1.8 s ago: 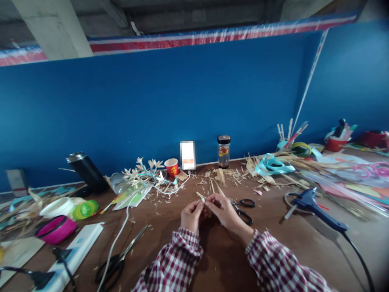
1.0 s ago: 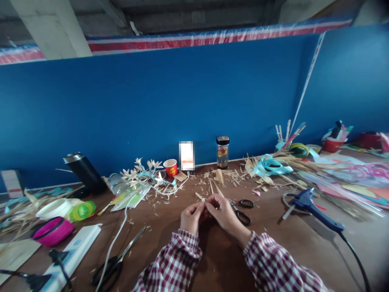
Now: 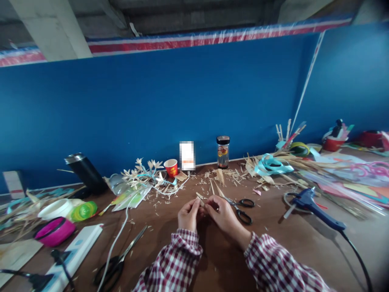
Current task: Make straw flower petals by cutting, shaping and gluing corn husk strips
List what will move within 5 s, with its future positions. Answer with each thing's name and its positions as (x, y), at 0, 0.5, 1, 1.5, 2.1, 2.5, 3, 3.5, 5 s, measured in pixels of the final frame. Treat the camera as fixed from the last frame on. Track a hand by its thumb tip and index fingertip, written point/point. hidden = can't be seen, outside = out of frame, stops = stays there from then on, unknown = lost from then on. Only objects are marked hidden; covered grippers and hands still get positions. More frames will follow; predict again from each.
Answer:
left hand: (200, 200)/(200, 200) (200, 199)/(200, 200) (200, 199)/(200, 200) (203, 201)/(204, 200) (205, 202)/(205, 201) (203, 200)/(201, 201) (205, 202)/(204, 204) (207, 204)/(208, 205) (202, 200)/(201, 201)
right hand: (207, 205)/(207, 208) (206, 206)/(206, 211) (205, 206)/(206, 212) (205, 203)/(205, 210) (204, 203)/(206, 210) (204, 207)/(206, 212) (208, 202)/(204, 200) (210, 202)/(203, 199) (204, 207)/(205, 211)

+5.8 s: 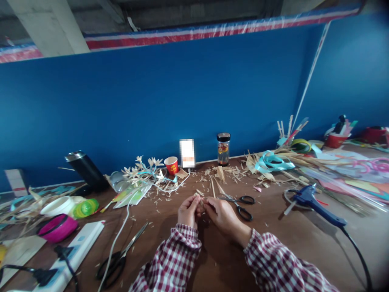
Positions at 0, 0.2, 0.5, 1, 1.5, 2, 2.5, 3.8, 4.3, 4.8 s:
small corn husk strip: (200, 195) (200, 196) (201, 196) (201, 195) (200, 195) (200, 195) (200, 195) (173, 188) (211, 222) (212, 219)
small black-handled scissors: (236, 203) (236, 203) (236, 203) (236, 203) (236, 203) (236, 203) (236, 203) (240, 205) (217, 199) (208, 201)
left hand: (201, 196)/(200, 197) (202, 196)/(200, 197) (202, 196)/(200, 196) (203, 197)/(201, 197) (202, 196)/(200, 196) (202, 196)/(200, 196) (202, 197)/(199, 195) (171, 188)/(170, 189) (211, 215)/(207, 215) (213, 214)/(209, 215)

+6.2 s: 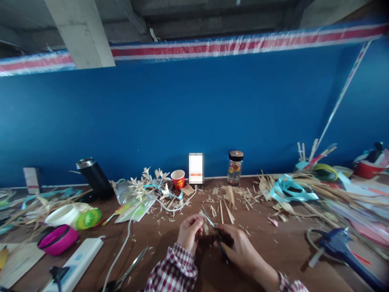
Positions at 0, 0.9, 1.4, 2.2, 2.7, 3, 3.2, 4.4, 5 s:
right hand: (219, 243)/(214, 229) (217, 245)/(211, 235) (218, 246)/(211, 234) (217, 246)/(210, 236) (217, 244)/(210, 237) (218, 244)/(210, 238) (218, 243)/(210, 235) stops

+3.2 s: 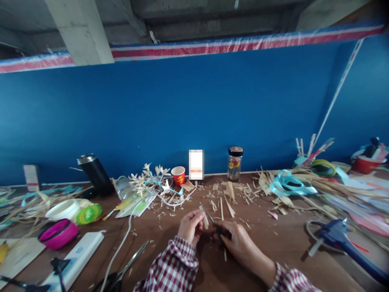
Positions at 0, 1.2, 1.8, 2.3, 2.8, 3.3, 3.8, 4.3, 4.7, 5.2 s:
small corn husk strip: (205, 218) (207, 221) (207, 221) (207, 221) (218, 248) (217, 241) (214, 223) (213, 218) (212, 217) (202, 212)
small black-handled scissors: (215, 225) (216, 226) (216, 225) (221, 219) (225, 228) (226, 232) (229, 214) (232, 213) (231, 213) (223, 217)
left hand: (205, 211)/(204, 215) (207, 213)/(204, 218) (208, 214)/(204, 218) (210, 215)/(207, 220) (225, 242)/(221, 247) (224, 244)/(220, 245) (219, 222)/(216, 223) (219, 219)/(216, 221) (217, 219)/(214, 220) (207, 211)/(204, 215)
right hand: (219, 235)/(210, 227) (219, 238)/(212, 226) (219, 236)/(213, 227) (220, 228)/(217, 219) (222, 238)/(217, 222) (221, 242)/(217, 226) (221, 225)/(222, 209) (222, 221)/(226, 208) (221, 221)/(226, 208) (217, 225)/(218, 214)

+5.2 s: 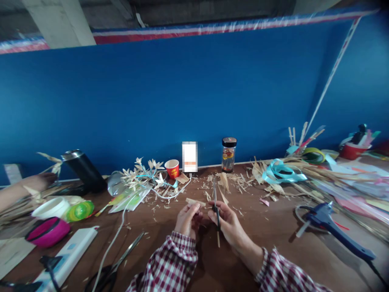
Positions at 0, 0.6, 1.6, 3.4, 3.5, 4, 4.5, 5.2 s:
small corn husk strip: (195, 203) (187, 199) (188, 201) stops
small black-handled scissors: (216, 207) (206, 221) stops
left hand: (200, 202)/(197, 206) (191, 199)/(189, 202) (193, 200)/(191, 205) (193, 200)/(191, 207) stops
right hand: (209, 215)/(210, 204) (205, 231)/(199, 224) (206, 228)/(199, 225) stops

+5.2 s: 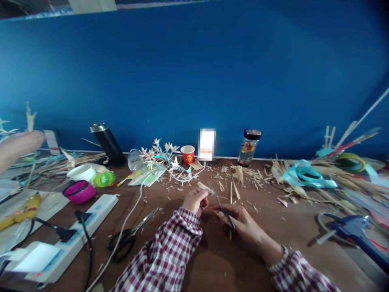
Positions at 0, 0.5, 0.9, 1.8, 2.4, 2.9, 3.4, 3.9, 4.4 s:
small corn husk strip: (205, 188) (205, 188) (204, 188) (203, 189) (203, 190) (206, 191) (215, 197) (218, 199) (222, 198)
small black-handled scissors: (222, 211) (222, 210) (222, 210) (221, 213) (220, 213) (226, 202) (234, 194) stops
left hand: (210, 189)/(206, 194) (209, 189)/(205, 195) (209, 189)/(205, 193) (207, 191)/(204, 194) (207, 191)/(204, 196) (211, 192)/(208, 195) (219, 199)/(217, 200) (226, 204)/(222, 204) (225, 199)/(223, 200)
right hand: (220, 214)/(213, 210) (219, 214)/(213, 210) (218, 217)/(213, 211) (217, 219)/(213, 214) (218, 221)/(212, 216) (223, 211)/(220, 203) (228, 205)/(227, 194) (226, 211)/(226, 197) (230, 208)/(229, 196)

